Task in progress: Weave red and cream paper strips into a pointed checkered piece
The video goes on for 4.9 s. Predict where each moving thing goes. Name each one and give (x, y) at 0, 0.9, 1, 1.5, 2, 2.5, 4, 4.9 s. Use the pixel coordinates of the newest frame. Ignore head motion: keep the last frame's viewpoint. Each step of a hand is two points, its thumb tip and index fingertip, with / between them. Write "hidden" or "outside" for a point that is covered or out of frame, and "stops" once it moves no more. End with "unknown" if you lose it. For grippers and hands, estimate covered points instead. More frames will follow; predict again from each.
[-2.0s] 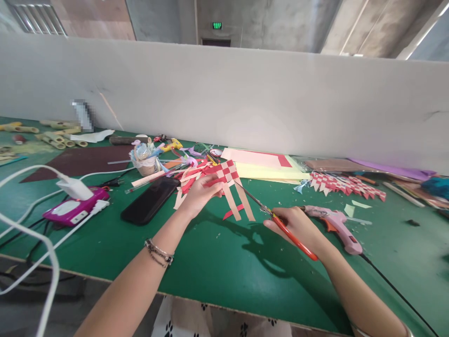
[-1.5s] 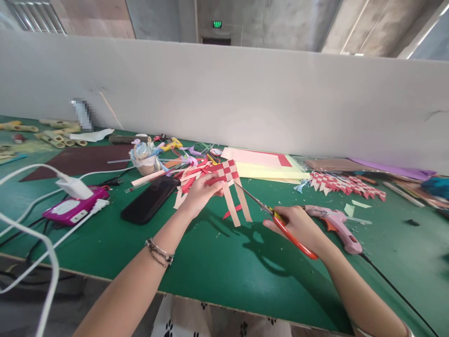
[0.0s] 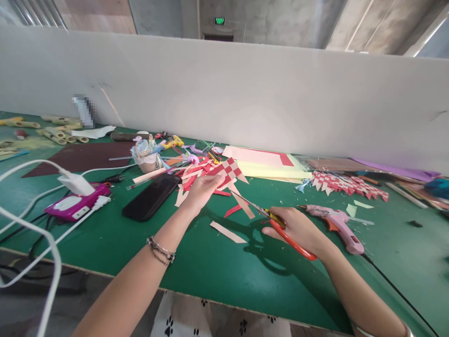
red and cream woven paper piece: (227, 172) (229, 173) (229, 173) (221, 167) (236, 178) (253, 215) (250, 193) (256, 191)
red and yellow handled scissors: (272, 217) (273, 219) (273, 219) (270, 217) (265, 226) (265, 226) (265, 226) (226, 194)
cream paper strip offcut: (243, 204) (244, 208) (244, 208) (235, 220) (235, 220) (235, 220) hidden hidden
left hand: (226, 177)/(227, 181) (227, 177)/(228, 180) (227, 177)/(228, 179) (220, 173)/(219, 181) (235, 187)/(234, 196) (246, 280)/(251, 241) (227, 226)/(236, 211) (221, 191)/(230, 192)
right hand: (262, 229)/(279, 228) (262, 229)/(283, 230) (262, 228)/(283, 230) (263, 222)/(279, 227) (266, 206)/(265, 194) (265, 207)/(259, 215) (253, 190)/(250, 196) (266, 185)/(263, 200)

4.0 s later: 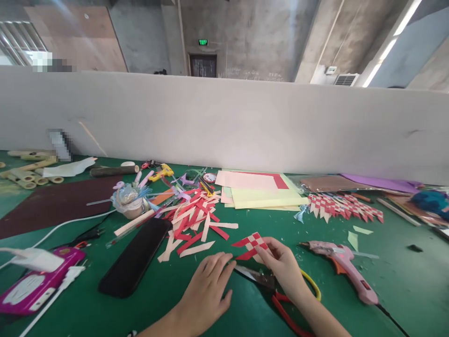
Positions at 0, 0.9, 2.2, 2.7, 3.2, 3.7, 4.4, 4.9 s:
red and cream woven paper piece: (253, 245) (259, 246) (254, 251) (262, 245) (270, 254) (260, 266) (248, 264) (240, 266)
red and yellow handled scissors: (276, 287) (227, 247) (226, 243) (226, 243) (225, 242) (211, 238) (205, 240) (205, 240)
left hand: (230, 287)/(238, 264) (220, 241)/(229, 239) (250, 259)/(252, 258) (247, 256)/(245, 261) (247, 281)/(255, 273) (222, 275)/(227, 285) (251, 323)/(253, 280) (249, 317)/(252, 280)
right hand: (257, 245)/(253, 246) (271, 244)/(269, 258) (250, 265)/(254, 267) (260, 255)/(257, 255) (294, 259)/(283, 260) (284, 278)/(275, 282) (260, 301)/(254, 292) (230, 198)/(224, 201)

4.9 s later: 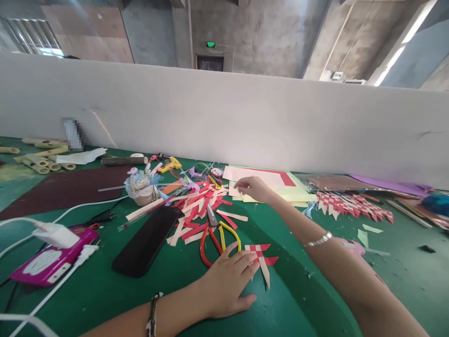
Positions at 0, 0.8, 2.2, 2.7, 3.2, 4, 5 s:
left hand: (261, 301)/(263, 267) (252, 263)/(248, 266) unknown

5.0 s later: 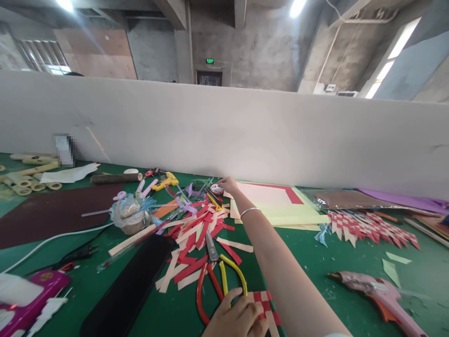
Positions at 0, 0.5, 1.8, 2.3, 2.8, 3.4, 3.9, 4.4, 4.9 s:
pink hot glue gun: (383, 291) (383, 291) (383, 291) (383, 291) (383, 291) (386, 289) (347, 269) (318, 276) (318, 276)
small googly eye: hidden hidden hidden hidden hidden hidden (268, 310) (267, 306) (280, 330)
left hand: (261, 322)/(260, 318) (263, 319)/(261, 325) (294, 307)/(288, 291) (292, 307)/(292, 299) (281, 300)/(281, 293) outside (269, 313)/(271, 307) (269, 309)/(273, 305) (280, 335)/(284, 331)
right hand: (216, 183)/(217, 182) (216, 180)/(217, 180) (292, 299)/(291, 296) (295, 300)/(287, 300) (306, 332)/(287, 301) (403, 323)/(416, 336) (363, 306)/(359, 288) (328, 308)/(330, 288) (331, 307)/(328, 290)

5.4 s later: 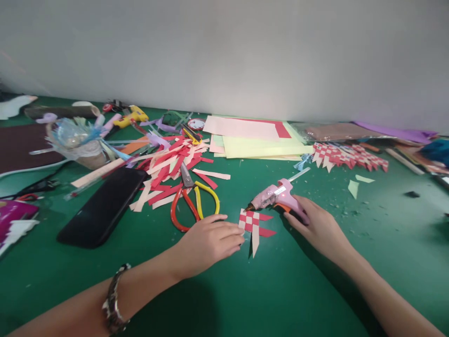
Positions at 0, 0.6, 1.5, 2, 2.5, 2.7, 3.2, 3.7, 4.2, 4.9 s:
pink hot glue gun: (281, 194) (282, 192) (310, 193) stops
left hand: (241, 246)/(247, 244) (241, 246)/(246, 244) (236, 215)/(239, 212) (244, 211)/(241, 211) (247, 213)/(246, 210) (245, 216)/(246, 209) (240, 218)/(242, 214) (237, 217)/(242, 214) (238, 217)/(243, 214) (235, 216)/(246, 203)
right hand: (286, 213)/(288, 205) (285, 213)/(289, 205) (277, 227)/(268, 218) (261, 234)/(254, 233) stops

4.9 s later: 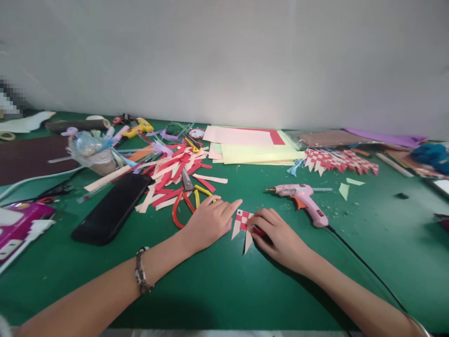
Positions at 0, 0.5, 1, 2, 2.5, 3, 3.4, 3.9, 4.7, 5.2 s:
red and cream woven paper piece: (244, 220) (243, 220) (240, 223) (221, 214) (216, 217) stops
small googly eye: (240, 213) (240, 213) (234, 215) (219, 201) hidden hidden hidden hidden (218, 204) (217, 204)
left hand: (231, 216)/(241, 204) (223, 224)/(233, 207) (220, 225)/(221, 201) (219, 222)/(222, 240) (217, 216)/(215, 234) (217, 216)/(212, 237) (217, 216)/(211, 236) (217, 217)/(199, 238) (217, 216)/(198, 236) (216, 216)/(203, 237)
right hand: (257, 231)/(249, 230) (253, 228)/(255, 207) (252, 219)/(247, 225) (215, 203)/(216, 204) (211, 206)/(213, 212) (212, 207)/(213, 213) (214, 208)/(213, 211) (212, 208)/(214, 212) (214, 208)/(215, 212) (213, 204)/(214, 210)

